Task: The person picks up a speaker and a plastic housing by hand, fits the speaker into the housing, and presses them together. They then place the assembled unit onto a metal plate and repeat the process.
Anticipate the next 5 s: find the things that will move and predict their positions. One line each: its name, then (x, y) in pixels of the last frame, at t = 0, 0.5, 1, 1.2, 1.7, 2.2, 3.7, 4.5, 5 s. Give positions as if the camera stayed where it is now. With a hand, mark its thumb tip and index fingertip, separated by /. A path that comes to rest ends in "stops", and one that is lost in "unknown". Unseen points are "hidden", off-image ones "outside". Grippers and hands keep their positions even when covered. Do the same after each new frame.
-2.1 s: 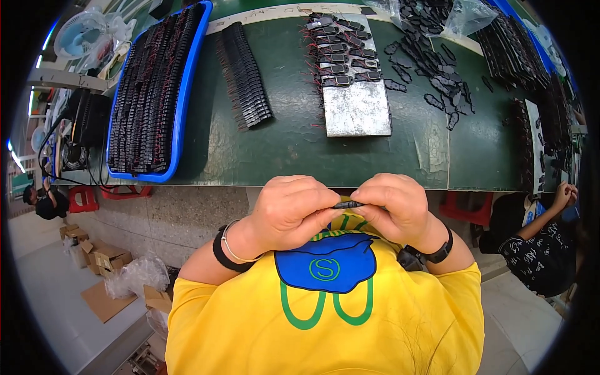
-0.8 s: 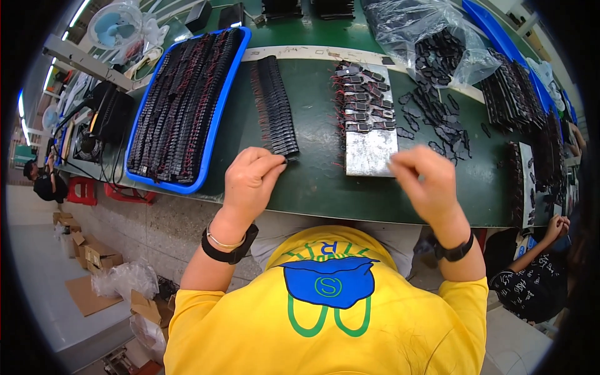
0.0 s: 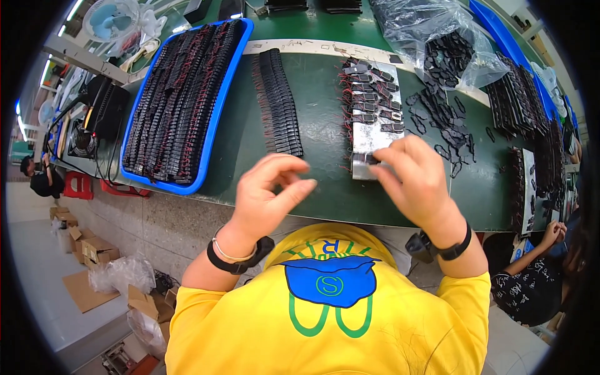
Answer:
small speaker with red wires: (371, 159) (357, 207) (363, 215) (360, 218) (355, 217) (356, 218) (356, 227) (368, 218) (364, 224)
black plastic housing: (444, 154) (444, 154) (444, 154) (444, 154) (444, 154) (444, 154) (441, 183) (403, 224) (370, 225)
left hand: (306, 177)/(305, 169) (347, 200)/(352, 195) (349, 218)/(354, 210) (348, 221)/(354, 215) (341, 209)/(347, 202) (349, 208)/(350, 213) (335, 217)/(338, 220) (348, 210)/(352, 212) (353, 215)/(358, 219)
right hand: (378, 168)/(382, 155) (361, 215)/(367, 199) (360, 220)/(362, 202) (359, 223)/(361, 207) (364, 223)/(365, 216) (367, 225)/(368, 219) (443, 190)/(446, 181) (401, 229)/(409, 214) (375, 233)/(380, 222)

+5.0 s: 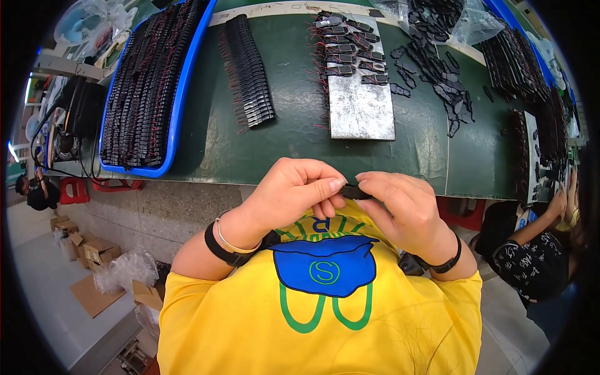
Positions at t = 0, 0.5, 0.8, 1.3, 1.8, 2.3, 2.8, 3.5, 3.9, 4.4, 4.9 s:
small speaker with red wires: (350, 191) (351, 190) (352, 191) (346, 192) (353, 198) (354, 200) (355, 196) (358, 190) (358, 189) (356, 198) (276, 143)
black plastic housing: (356, 192) (356, 190) (357, 191) (352, 194) (359, 200) (360, 202) (361, 199) (363, 193) (362, 193) (362, 203) (278, 143)
left hand: (337, 182)/(344, 186) (337, 178)/(344, 185) (338, 182)/(344, 186) (339, 202)/(337, 191) (337, 207)/(338, 196) (344, 209)/(342, 198) (341, 202)/(340, 194) (334, 201)/(338, 188) (330, 194)/(338, 182) (339, 202)/(344, 189) (274, 154)/(273, 146)
right hand: (365, 201)/(368, 187) (366, 198)/(368, 184) (365, 197)/(369, 186) (361, 200)/(363, 189) (360, 208)/(361, 191) (362, 208)/(365, 197) (360, 206)/(359, 192) (364, 197)/(361, 188) (364, 196)/(360, 189) (355, 200)/(358, 189) (384, 149)/(389, 138)

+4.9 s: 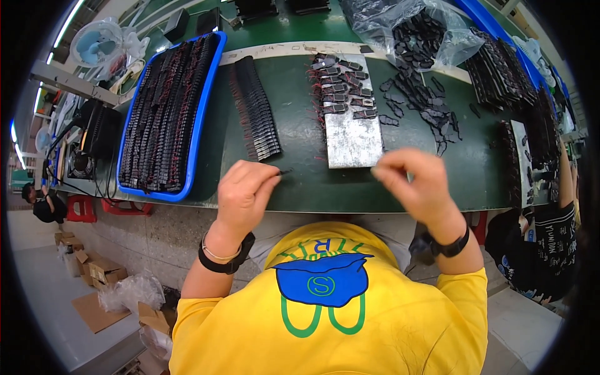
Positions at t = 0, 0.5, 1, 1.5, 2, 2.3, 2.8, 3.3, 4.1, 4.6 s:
small speaker with red wires: (282, 172) (276, 158) hidden hidden hidden hidden hidden hidden hidden hidden
black plastic housing: (284, 172) (278, 158) hidden hidden hidden hidden hidden hidden hidden hidden
small speaker with red wires: (366, 113) (367, 113) (337, 193) (341, 202) (339, 205) (342, 200) (345, 204) (346, 220) (342, 221) (345, 210)
black plastic housing: (389, 120) (389, 120) (389, 120) (389, 120) (389, 120) (389, 120) (389, 120) (389, 120) (423, 159) (418, 159)
left hand: (281, 183)/(280, 176) (267, 165)/(265, 158) (326, 200)/(328, 188) (328, 199)/(331, 192) (326, 209)/(330, 200) (325, 198)/(333, 196) (334, 195)/(340, 198) (323, 208)/(327, 210) (318, 211)/(322, 212) (321, 202)/(326, 205)
right hand: (376, 174)/(379, 164) (380, 122)/(378, 110) (351, 198)/(351, 184) (349, 212)/(349, 195) (352, 213)/(348, 200) (357, 212)/(352, 201) (363, 219)/(355, 204) (394, 157)/(396, 139) (419, 167)/(420, 153) (424, 167)/(419, 152)

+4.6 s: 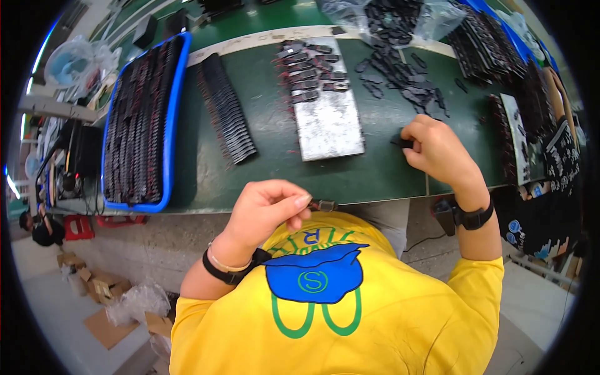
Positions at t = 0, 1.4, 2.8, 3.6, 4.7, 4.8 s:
small speaker with red wires: (325, 205) (321, 200) (323, 212) (302, 210) (244, 165) (244, 165)
black plastic housing: (402, 142) (324, 200) (323, 213) (301, 211) (245, 164) (245, 165)
left hand: (301, 198)/(306, 200) (309, 193)/(319, 196) (314, 218)/(313, 202) (292, 215)/(289, 206) (246, 169)/(238, 161) (247, 172)/(239, 162)
right hand: (409, 151)/(403, 135) (339, 205)/(332, 190) (329, 216)/(330, 207) (309, 216)/(310, 203) (324, 103)/(324, 89) (320, 104)/(320, 91)

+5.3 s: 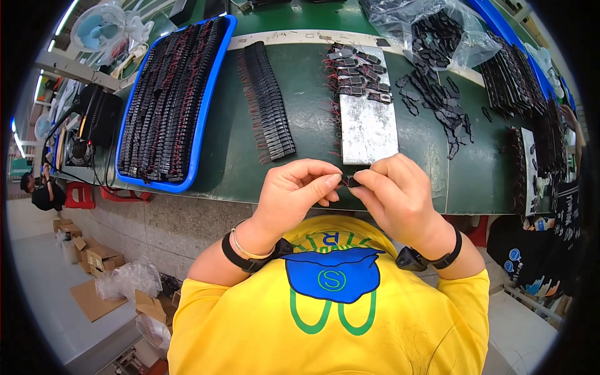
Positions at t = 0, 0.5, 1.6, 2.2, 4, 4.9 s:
small speaker with red wires: (351, 181) (349, 194) (349, 203) (352, 222) (355, 206) (353, 209)
black plastic housing: (411, 94) (411, 94) (411, 94) (415, 98) (361, 207) (357, 210)
left hand: (331, 178)/(336, 168) (335, 193)/(340, 183) (339, 193)/(344, 196) (328, 211)/(332, 212) (341, 199)/(350, 203) (339, 215)/(339, 205)
right hand: (361, 188)/(364, 177) (354, 203)/(353, 184) (367, 216)/(360, 200) (422, 104)/(423, 94) (371, 215)/(371, 202) (364, 219)/(366, 194)

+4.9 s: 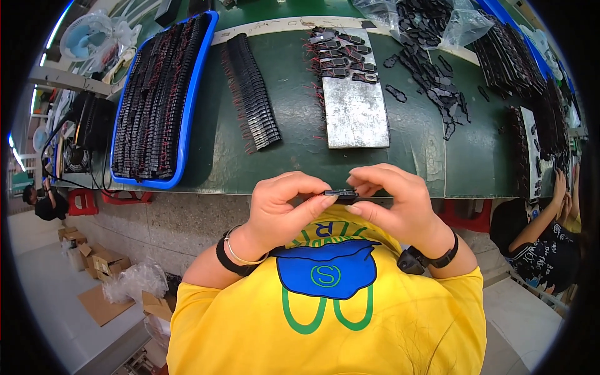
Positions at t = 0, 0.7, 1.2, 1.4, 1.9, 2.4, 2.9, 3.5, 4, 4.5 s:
small speaker with red wires: (340, 194) (343, 203) (343, 203) (341, 202) (343, 202) (340, 211) (333, 196) (270, 154) (273, 149) hidden
black plastic housing: (344, 195) (347, 203) (346, 205) (344, 204) (345, 203) (338, 216) (332, 198) (272, 155) (272, 149) hidden
left hand: (327, 202)/(326, 191) (334, 209)/(331, 198) (331, 210)/(331, 199) (333, 217)/(333, 197) (330, 211)/(330, 200) (326, 214)/(330, 206) (322, 202)/(324, 193) (265, 164)/(264, 156) (270, 154)/(265, 150) (271, 160)/(262, 145)
right hand: (354, 205)/(354, 178) (352, 209)/(356, 197) (350, 209)/(354, 200) (352, 210)/(356, 202) (347, 210)/(349, 199) (341, 220)/(345, 207) (336, 207)/(340, 189) (542, 115)/(540, 90) (419, 162)/(418, 146) (394, 97)/(394, 81)

